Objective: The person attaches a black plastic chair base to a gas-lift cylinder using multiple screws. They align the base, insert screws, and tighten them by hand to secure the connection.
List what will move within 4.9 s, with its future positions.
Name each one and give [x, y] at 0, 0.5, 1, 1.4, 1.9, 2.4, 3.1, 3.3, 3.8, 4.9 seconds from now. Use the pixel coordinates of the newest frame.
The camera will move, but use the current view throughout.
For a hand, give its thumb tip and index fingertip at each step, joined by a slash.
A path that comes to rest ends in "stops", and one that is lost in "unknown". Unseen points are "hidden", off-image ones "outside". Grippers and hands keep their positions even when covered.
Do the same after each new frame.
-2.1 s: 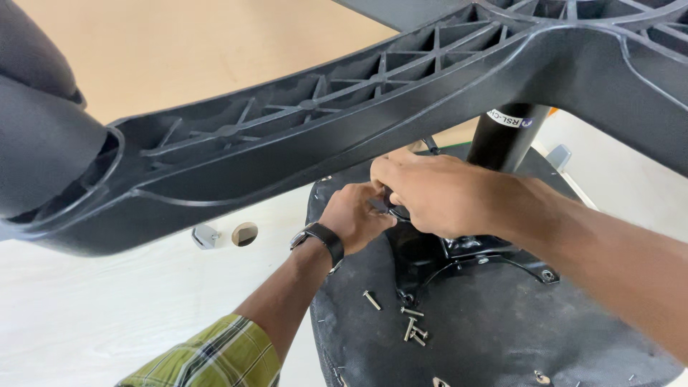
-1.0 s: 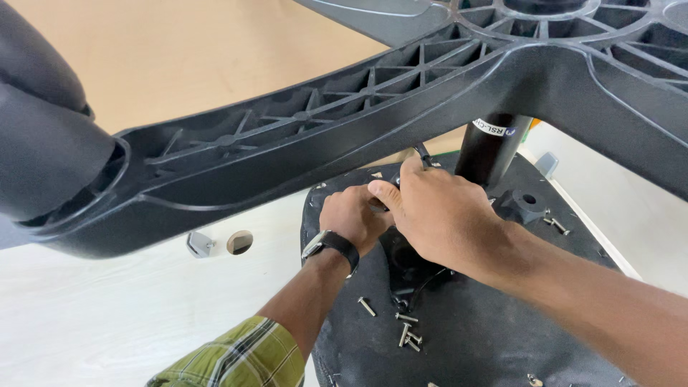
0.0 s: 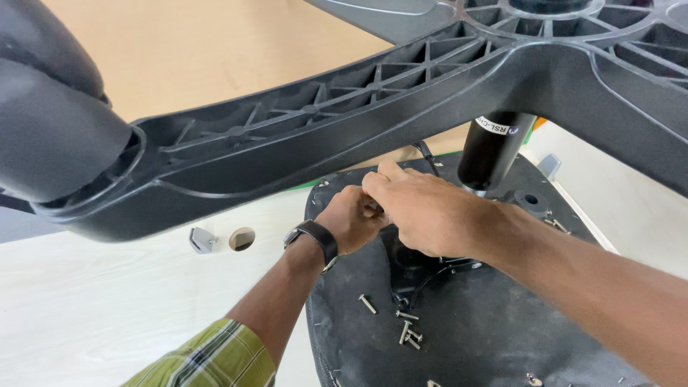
black-handled screwdriver: [374, 210] [373, 219] [377, 218] [380, 217] [385, 212] [390, 210] [393, 205] [396, 212] stops
left hand: [391, 216]/[390, 207] [382, 232]/[387, 218] [385, 227]/[395, 210] [389, 223]/[399, 202] [394, 215]/[392, 205] [394, 222]/[386, 194] [382, 259]/[369, 222] [383, 263]/[370, 219] stops
right hand: [407, 224]/[381, 203] [377, 233]/[385, 206] [379, 215]/[416, 219] [383, 207]/[405, 194] [417, 221]/[389, 208] [392, 202]/[410, 192] [404, 204]/[428, 199] [402, 212]/[428, 208] [407, 211]/[434, 212] [410, 210]/[434, 198]

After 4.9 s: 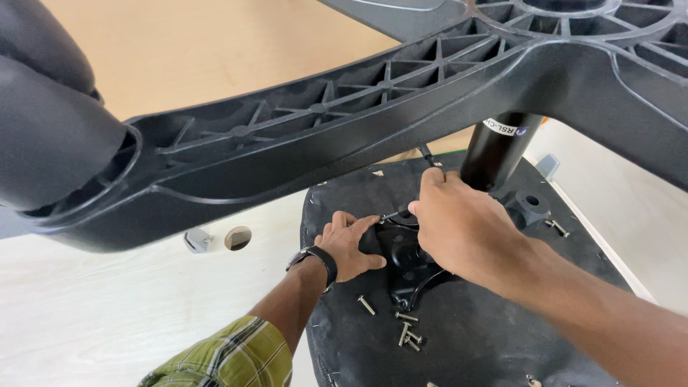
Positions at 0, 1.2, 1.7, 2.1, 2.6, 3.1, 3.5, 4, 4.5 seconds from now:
black-handled screwdriver: [403, 214] [381, 209] [395, 208] [396, 185] [389, 169] [390, 167] [387, 176] [383, 167] [384, 174]
left hand: [383, 266]/[375, 219] [389, 212]/[389, 211] [389, 228]/[385, 209] [390, 210]/[391, 176] [394, 198]/[382, 174] [408, 206]/[394, 186] [395, 203]/[390, 178] [390, 191]/[380, 179] [389, 201]/[379, 185]
right hand: [415, 211]/[439, 199] [388, 197]/[423, 177] [409, 202]/[407, 171] [433, 199]/[421, 184] [377, 178]/[396, 169] [392, 175]/[403, 178] [404, 187]/[417, 186] [372, 176]/[391, 182] [399, 189]/[414, 190]

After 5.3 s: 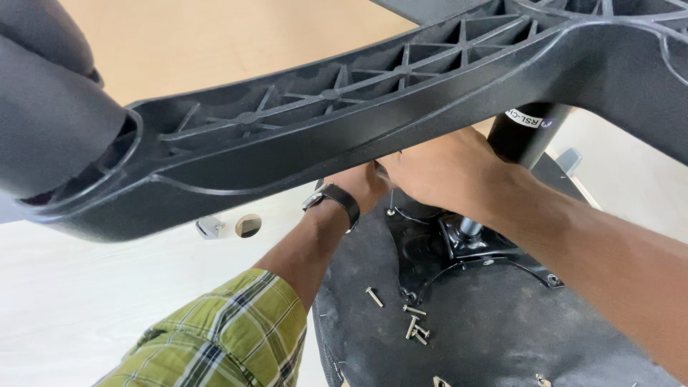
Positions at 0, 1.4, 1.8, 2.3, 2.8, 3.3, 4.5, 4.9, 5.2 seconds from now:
black-handled screwdriver: [385, 174] [402, 172] [400, 172] [389, 168] [399, 161] [402, 150] hidden [393, 172] [402, 176]
silver screw: [390, 212] [395, 204] [398, 200] [397, 204] stops
left hand: [394, 174]/[385, 163] [402, 190]/[398, 166] [402, 187]/[393, 173] [409, 191]/[404, 166] [406, 194]/[401, 162] [410, 186]/[398, 162] [403, 190]/[398, 164] [402, 198]/[390, 183] [398, 191]/[393, 172]
right hand: [386, 144]/[396, 150] [422, 172]/[414, 165] [407, 162]/[406, 161] [395, 148]/[402, 147] [429, 184]/[423, 174] [386, 147]/[390, 138] [378, 135]/[389, 144] [401, 170]/[402, 169] [419, 175]/[410, 163]

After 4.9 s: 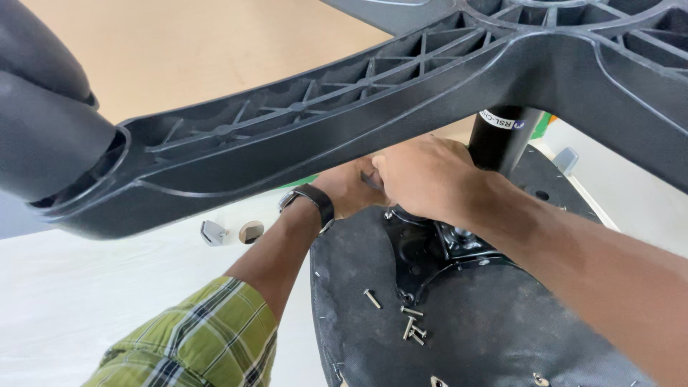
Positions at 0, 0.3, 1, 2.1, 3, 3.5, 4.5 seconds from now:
black-handled screwdriver: [380, 181] [389, 184] [376, 179] hidden hidden [387, 208] [380, 197]
left hand: [391, 205]/[379, 191] [386, 199]/[381, 180] [393, 189]/[383, 183] [387, 223]/[387, 218] [381, 225]/[380, 218] [382, 219]/[375, 220] [374, 225]/[377, 215]
right hand: [385, 179]/[387, 178] [403, 183]/[395, 172] [379, 160]/[409, 183] [397, 202]/[404, 197] [390, 196]/[398, 191] [386, 194]/[405, 190] [381, 183]/[393, 181]

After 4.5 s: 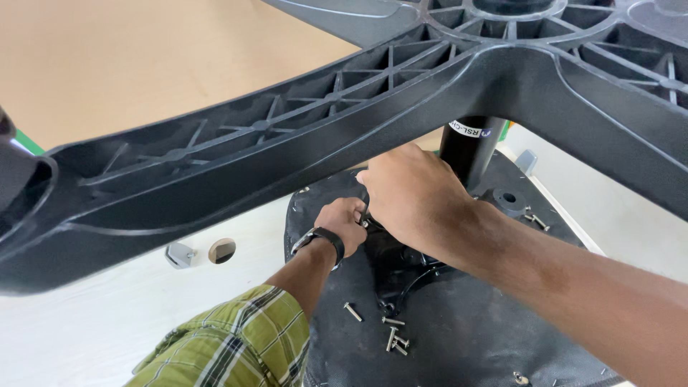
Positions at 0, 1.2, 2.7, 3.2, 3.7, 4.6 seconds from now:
right hand: [367, 188]/[379, 186] [375, 199]/[374, 191] [372, 199]/[379, 195] [366, 190]/[376, 190] [387, 204]/[381, 183] [369, 183]/[360, 174]

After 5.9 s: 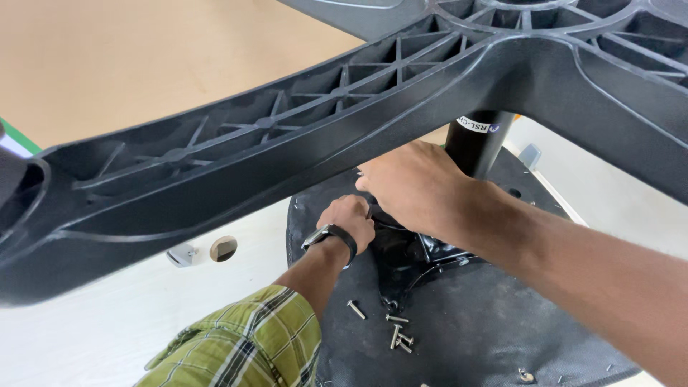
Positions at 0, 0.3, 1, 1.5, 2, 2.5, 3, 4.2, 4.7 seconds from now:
right hand: [366, 185]/[372, 179] [372, 199]/[374, 190] [376, 188]/[370, 177] [371, 196]/[367, 174] [386, 198]/[369, 178] [395, 183]/[393, 175] [372, 170]/[371, 158] [389, 191]/[384, 178] [358, 171]/[361, 158]

